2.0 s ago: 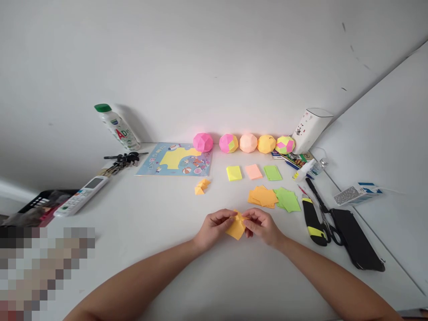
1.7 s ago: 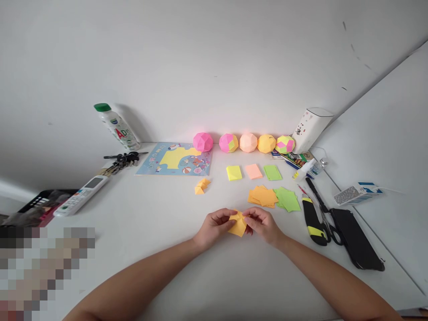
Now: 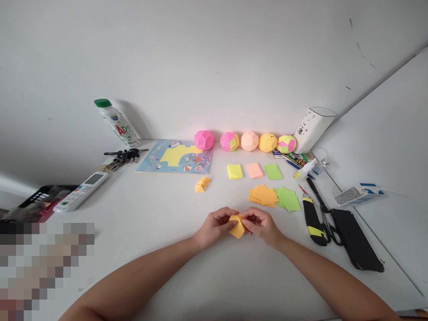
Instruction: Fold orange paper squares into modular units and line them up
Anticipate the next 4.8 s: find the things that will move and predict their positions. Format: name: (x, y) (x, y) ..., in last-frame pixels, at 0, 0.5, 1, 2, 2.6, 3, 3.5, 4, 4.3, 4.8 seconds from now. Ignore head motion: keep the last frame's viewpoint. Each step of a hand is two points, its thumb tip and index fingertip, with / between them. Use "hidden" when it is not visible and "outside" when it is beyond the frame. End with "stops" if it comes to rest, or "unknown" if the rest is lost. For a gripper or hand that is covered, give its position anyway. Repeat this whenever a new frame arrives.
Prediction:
left hand: (237, 223)/(239, 216) (236, 219)/(236, 214) (234, 219)/(237, 214) (237, 222)/(239, 217) (236, 219)/(235, 223) (235, 219)/(237, 223) (236, 220)/(238, 222) (236, 220)/(239, 224) (236, 220)/(238, 226) (238, 222)/(237, 229)
right hand: (245, 221)/(243, 221) (240, 230)/(240, 223) (241, 227)/(242, 225) (242, 226)/(240, 224) (242, 223)/(240, 222) (242, 222)/(240, 222) (243, 222)/(243, 229) (243, 222)/(243, 228) (242, 223)/(242, 230) (242, 224)/(242, 231)

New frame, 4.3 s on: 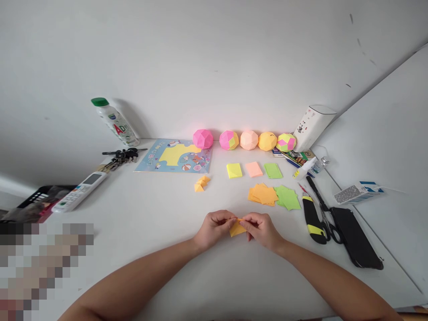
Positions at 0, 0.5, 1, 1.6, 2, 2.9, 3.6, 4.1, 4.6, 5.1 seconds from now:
left hand: (235, 219)/(237, 225) (237, 221)/(237, 228) (236, 222)/(236, 228) (238, 228)/(235, 232) (238, 225)/(235, 231) (237, 223)/(234, 229) (238, 222)/(234, 229) (234, 216)/(232, 213) (237, 221)/(240, 218) (238, 221)/(238, 217)
right hand: (242, 222)/(242, 229) (241, 223)/(241, 230) (241, 223)/(241, 231) (241, 229)/(245, 233) (243, 230)/(245, 231) (247, 223)/(251, 227) (245, 222)/(247, 226) (243, 223)/(239, 216) (243, 222)/(239, 209) (244, 220)/(241, 217)

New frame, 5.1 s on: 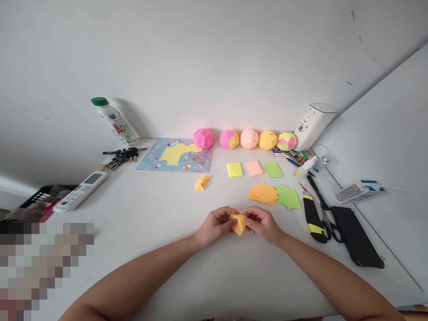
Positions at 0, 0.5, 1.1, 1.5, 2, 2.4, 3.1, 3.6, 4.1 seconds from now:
left hand: (238, 220)/(239, 216) (238, 221)/(240, 217) (239, 222)/(240, 217) (238, 221)/(239, 217) (238, 221)/(237, 216) (237, 221)/(241, 218) (236, 222)/(242, 223) (237, 221)/(240, 224) (238, 222)/(244, 226)
right hand: (244, 219)/(241, 217) (243, 220)/(241, 219) (243, 222)/(241, 219) (242, 222)/(239, 219) (240, 227)/(238, 223) (242, 224)/(236, 223) (242, 221)/(240, 217) (242, 221)/(241, 224) (242, 223)/(241, 226)

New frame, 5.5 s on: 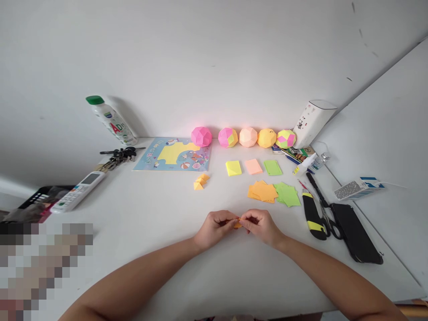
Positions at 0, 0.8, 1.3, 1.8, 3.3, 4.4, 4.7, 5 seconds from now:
left hand: (237, 221)/(241, 224) (238, 223)/(236, 228) (239, 223)/(236, 228) (236, 218)/(232, 224) (237, 220)/(230, 223) (231, 223)/(233, 228) (233, 222)/(235, 226) (234, 220)/(233, 222)
right hand: (241, 221)/(241, 226) (241, 224)/(245, 229) (242, 225)/(246, 231) (246, 219)/(251, 224) (242, 221)/(247, 223) (245, 217)/(241, 222) stops

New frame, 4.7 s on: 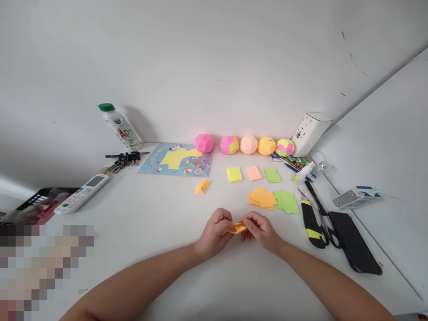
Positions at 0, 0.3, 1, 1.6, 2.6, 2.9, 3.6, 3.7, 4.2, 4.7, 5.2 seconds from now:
left hand: (232, 228)/(234, 231) (233, 226)/(233, 228) (239, 228)/(235, 235) (238, 226)/(231, 233) (238, 219)/(241, 230) (238, 219)/(240, 229) (238, 221)/(238, 231) (239, 221)/(238, 230) (240, 227)/(241, 226) (240, 228)/(248, 229) (242, 232)/(249, 231)
right hand: (245, 220)/(242, 225) (243, 228)/(240, 225) (243, 223)/(240, 228) (245, 220)/(241, 226) (242, 231)/(236, 230) (241, 232)/(235, 234) (239, 238)/(235, 239) (240, 237)/(235, 240) (242, 234)/(236, 237) (241, 225)/(241, 230) (239, 228)/(242, 228)

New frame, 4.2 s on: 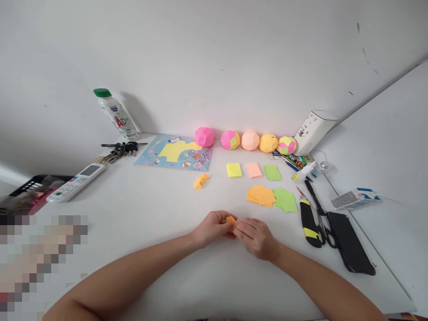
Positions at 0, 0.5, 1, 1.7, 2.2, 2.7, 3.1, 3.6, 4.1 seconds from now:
left hand: (238, 224)/(239, 222) (239, 224)/(246, 226) (240, 229)/(248, 228) (239, 225)/(233, 230) (237, 223)/(231, 228) (237, 232)/(232, 234) (238, 227)/(230, 230) (235, 217)/(230, 224) (235, 214)/(234, 220)
right hand: (240, 231)/(234, 234) (239, 222)/(239, 227) (237, 224)/(240, 225) (238, 220)/(241, 227) (238, 228)/(240, 230) (238, 232)/(240, 233) (241, 227)/(242, 229) (243, 219)/(244, 220) (240, 225)/(236, 229)

